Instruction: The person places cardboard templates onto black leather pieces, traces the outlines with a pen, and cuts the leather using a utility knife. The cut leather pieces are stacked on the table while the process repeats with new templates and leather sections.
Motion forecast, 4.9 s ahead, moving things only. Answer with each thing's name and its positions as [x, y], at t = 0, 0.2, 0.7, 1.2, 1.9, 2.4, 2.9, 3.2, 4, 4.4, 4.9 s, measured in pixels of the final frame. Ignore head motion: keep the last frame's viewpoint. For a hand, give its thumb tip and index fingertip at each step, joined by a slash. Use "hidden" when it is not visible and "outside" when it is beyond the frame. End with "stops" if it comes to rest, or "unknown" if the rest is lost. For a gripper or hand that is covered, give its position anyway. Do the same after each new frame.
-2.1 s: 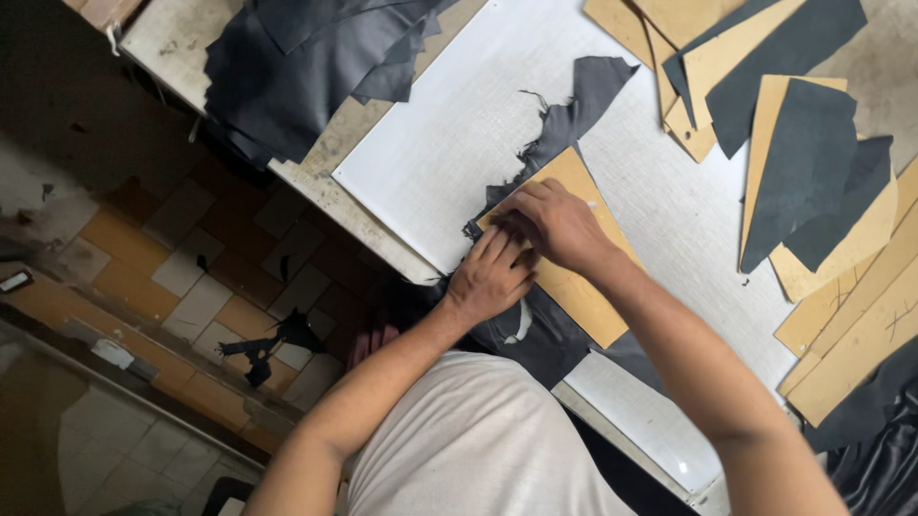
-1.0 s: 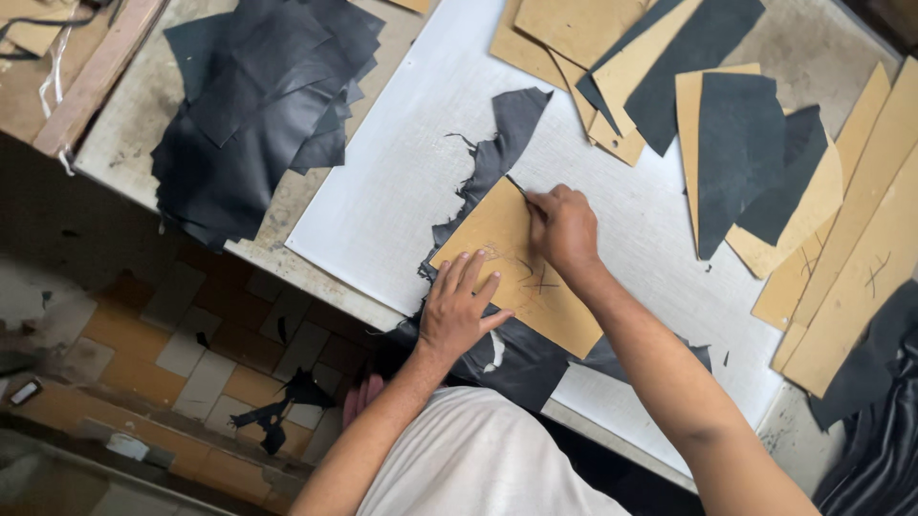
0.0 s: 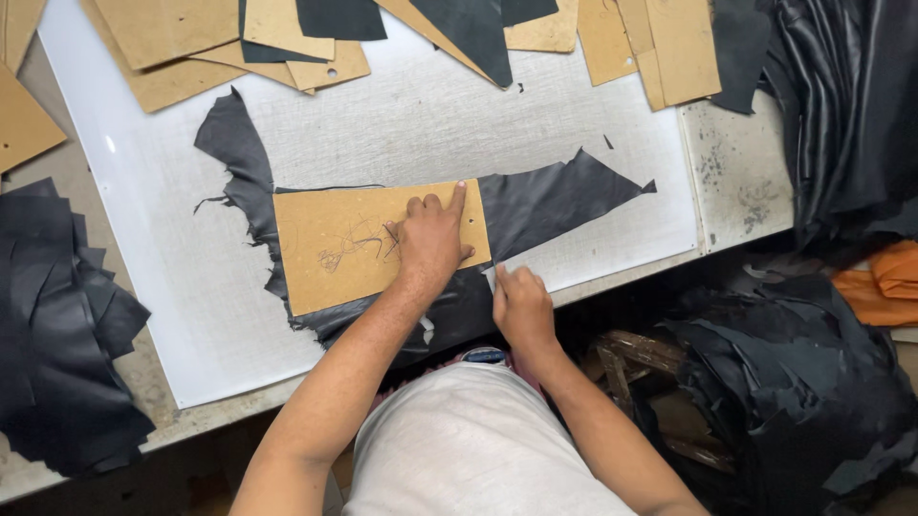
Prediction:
teal utility knife: [502, 275] [580, 215] [537, 212] [502, 237] [520, 241] [532, 244] [534, 206] [509, 199] [525, 154] [536, 123] [409, 216]
wide tapered cardboard template: [379, 247] [379, 247] [379, 247] [379, 247] [379, 247] [379, 247] [346, 133] [387, 279] [543, 119] [492, 64] [492, 64]
triangular black leather offcut: [556, 204] [556, 204] [455, 205] hidden hidden hidden hidden hidden hidden hidden hidden
wide tapered dark leather panel: hidden hidden hidden hidden hidden hidden [378, 239] [379, 207] [519, 177] outside outside
ragged black leather strip: [241, 155] [241, 155] [241, 155] [241, 155] [241, 155] [241, 155] [241, 155] [241, 155] [241, 155] [168, 167] [190, 238]
thin black leather sliver: hidden hidden hidden hidden hidden hidden hidden hidden [357, 217] [357, 217] [381, 213]
left hand: [472, 258]/[461, 183] [475, 256]/[459, 188] [419, 246]/[412, 206] outside [302, 253]/[316, 214] [319, 260]/[334, 206] [299, 198]/[257, 175] [303, 278]/[270, 257] [339, 212]/[287, 175] [182, 197]/[171, 217] [179, 318]/[145, 327]
right hand: [499, 277]/[496, 264] [576, 225]/[579, 210] [512, 209]/[506, 199] [470, 242]/[466, 224] [328, 313]/[298, 306] [542, 242]/[528, 235] [504, 215]/[512, 198] [492, 196]/[497, 193] [607, 130]/[613, 115] [510, 158]/[507, 118] [417, 219]/[404, 206]

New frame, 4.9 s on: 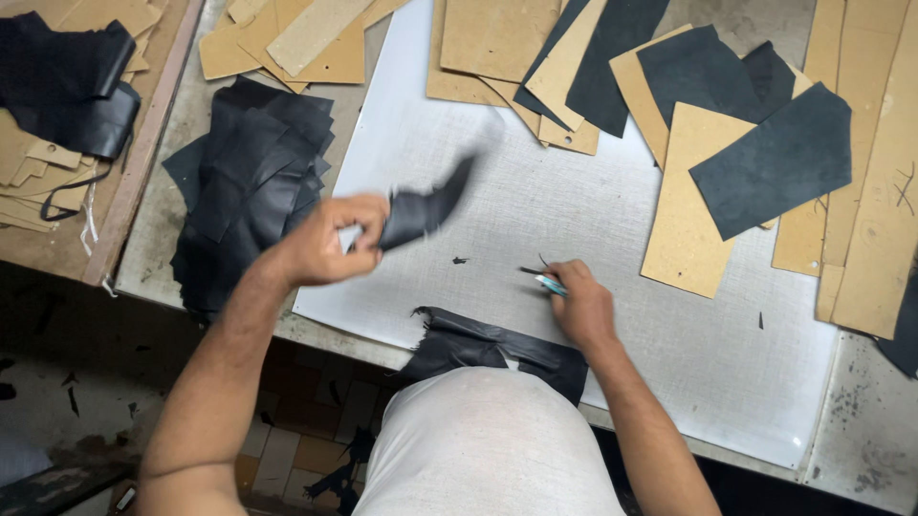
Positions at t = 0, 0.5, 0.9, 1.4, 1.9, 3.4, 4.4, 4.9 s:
teal utility knife: [549, 282] [568, 356] [676, 279] [675, 309] [575, 220] [704, 425] [773, 324] [753, 402]
ragged black leather hide: [495, 351] [480, 358] [538, 289] [548, 259] [541, 277] [561, 311] [611, 278] [599, 273]
left hand: [370, 256]/[349, 249] [440, 354]/[427, 339] [512, 206]/[502, 193] [492, 336]/[471, 342] [550, 386]/[526, 389] [415, 240]/[407, 227] [509, 224]/[498, 187] [424, 272]/[408, 271]
right hand: [555, 289]/[551, 273] [556, 367]/[570, 340] [642, 270]/[654, 265] [646, 297]/[649, 288] [550, 223]/[549, 223] [674, 429]/[688, 419] [744, 336]/[763, 306] [719, 387]/[751, 389]

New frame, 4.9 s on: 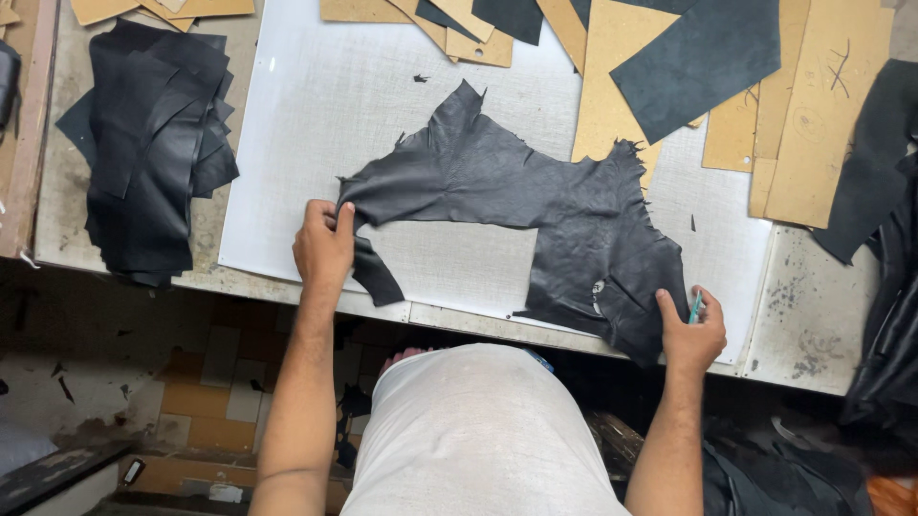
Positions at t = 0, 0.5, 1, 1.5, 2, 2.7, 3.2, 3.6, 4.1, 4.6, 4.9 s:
teal utility knife: [696, 307] [694, 315] [714, 352] [734, 368] [696, 330] [680, 331] [696, 323] [815, 256] [781, 238] [853, 212] [868, 219]
wide tapered cardboard template: [610, 93] [610, 93] [610, 93] [610, 93] [635, 82] [642, 91] [654, 63] outside [641, 51] stops
ragged black leather hide: [531, 193] [526, 195] [535, 239] stops
wide tapered dark leather panel: [697, 63] [697, 63] [697, 63] [697, 63] [717, 62] [639, 128] [647, 115] [639, 16] [618, 58] stops
long straight cardboard template marked XL: [825, 100] [825, 100] [825, 100] [825, 100] [825, 100] [825, 100] [825, 100] [825, 100] [850, 44] [789, 66] [789, 66]
left hand: [353, 212]/[338, 214] [338, 220]/[331, 215] [472, 251]/[485, 233] [609, 347]/[632, 291] [655, 165]/[658, 107] [616, 149]/[573, 119] [630, 110]/[602, 82] [627, 67]/[600, 14] [664, 208]/[683, 180] [657, 210]/[678, 190] [641, 265]/[666, 244]
right hand: [663, 296]/[695, 294] [671, 302]/[691, 301] [691, 332]/[708, 322] [708, 353]/[714, 343] [688, 315]/[683, 301] [670, 314]/[663, 303] [692, 308]/[680, 292] [799, 236]/[821, 224] [776, 211]/[792, 205] [802, 216]/[871, 210] [811, 213]/[839, 210]

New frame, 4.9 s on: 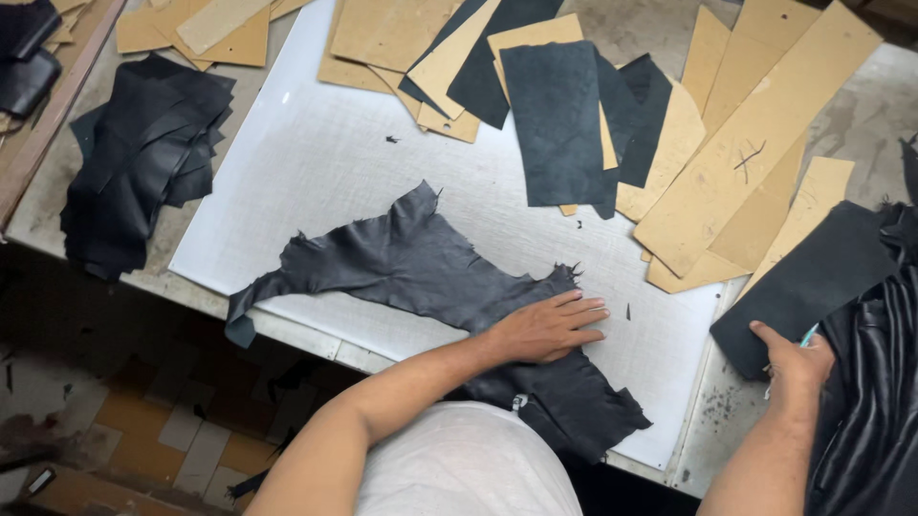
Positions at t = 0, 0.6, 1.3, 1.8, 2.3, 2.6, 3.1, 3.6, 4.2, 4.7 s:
teal utility knife: [806, 340] [693, 331] [559, 321] [412, 302] [432, 307] [520, 348] [521, 325] [516, 337] [505, 285] hidden
ragged black leather hide: [452, 287] [452, 287] [452, 310] [442, 281] [440, 298] stops
curved cardboard template marked XL: [810, 208] [820, 364] [472, 284] [415, 284] [396, 277] [403, 286] [407, 276] [405, 279] stops
long dark leather panel: [806, 287] [767, 290] [736, 331] stops
left hand: [571, 345]/[596, 327] [345, 274]/[330, 234] [300, 261]/[284, 262] [293, 262]/[285, 253] [300, 297]/[299, 270] [300, 296]/[302, 271] [303, 291]/[303, 266] [300, 295]/[303, 271] [319, 300]/[312, 268] [372, 334]/[343, 280]
right hand: [752, 325]/[781, 328] [791, 398]/[814, 392] [546, 328]/[549, 304] [390, 315]/[398, 278] [424, 308]/[429, 280] [504, 337]/[518, 313] [504, 320]/[518, 296] [501, 332]/[516, 305] [499, 289]/[505, 272] [301, 260]/[289, 254]

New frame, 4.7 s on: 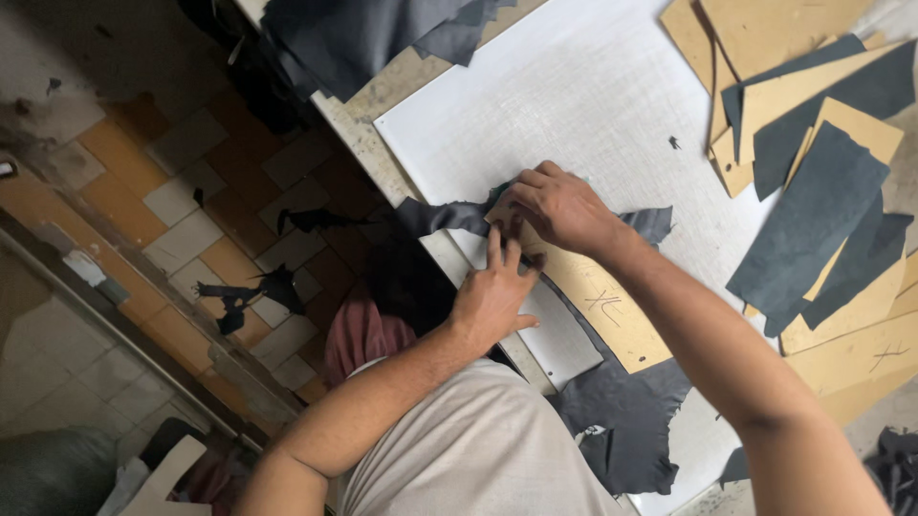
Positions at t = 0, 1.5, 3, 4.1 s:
teal utility knife: hidden [621, 219] [622, 387] hidden
left hand: [535, 322]/[537, 254] [555, 299]/[544, 253] [614, 341]/[658, 348] [520, 221]/[566, 246]
right hand: [517, 211]/[506, 194] [625, 225]/[616, 211] [625, 380]/[637, 379] [504, 275]/[508, 253]

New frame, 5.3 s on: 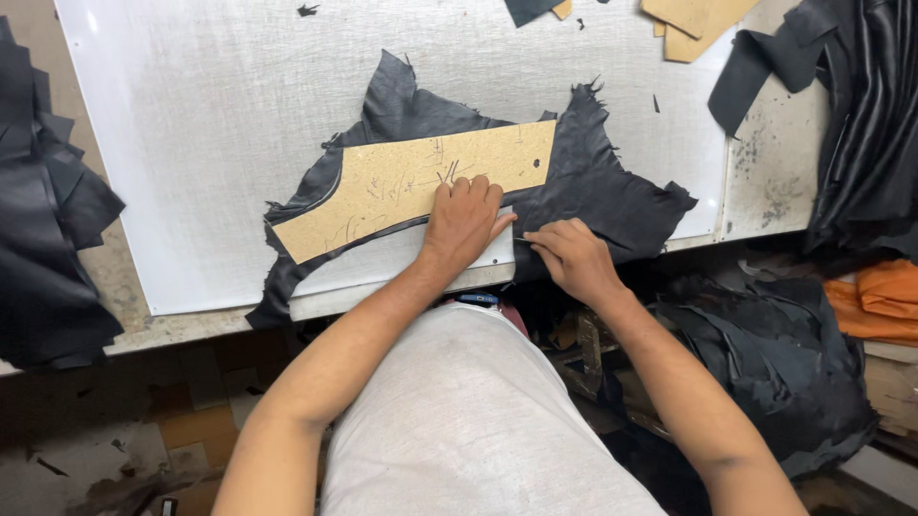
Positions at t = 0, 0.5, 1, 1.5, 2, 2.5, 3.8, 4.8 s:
teal utility knife: [525, 239] [536, 234] [535, 213] [475, 117] [629, 231] [563, 215] [636, 167] [599, 171]
curved cardboard template marked XL: [416, 183] [416, 183] [416, 183] [416, 183] [418, 170] outside [9, 30] [9, 30]
long dark leather panel: [760, 64] [760, 64] [760, 64] [760, 64] [760, 64] [760, 64] [496, 229] [459, 169]
narrow black leather trimming: [502, 205] [458, 185] [240, 162] [223, 186] [223, 186] [223, 186] hidden hidden
left hand: [509, 221]/[485, 203] [447, 188]/[432, 189] [213, 186]/[196, 157] [385, 306]/[373, 280] [349, 242]/[320, 232] [111, 81]/[44, 44] [410, 291]/[405, 274] [379, 222]/[359, 182]
right hand: [538, 240]/[530, 228] [550, 238]/[540, 227] [530, 223]/[528, 204] [457, 144]/[472, 99] [601, 240]/[587, 230] [543, 228]/[535, 211] [597, 177]/[591, 175] [580, 167]/[577, 157]

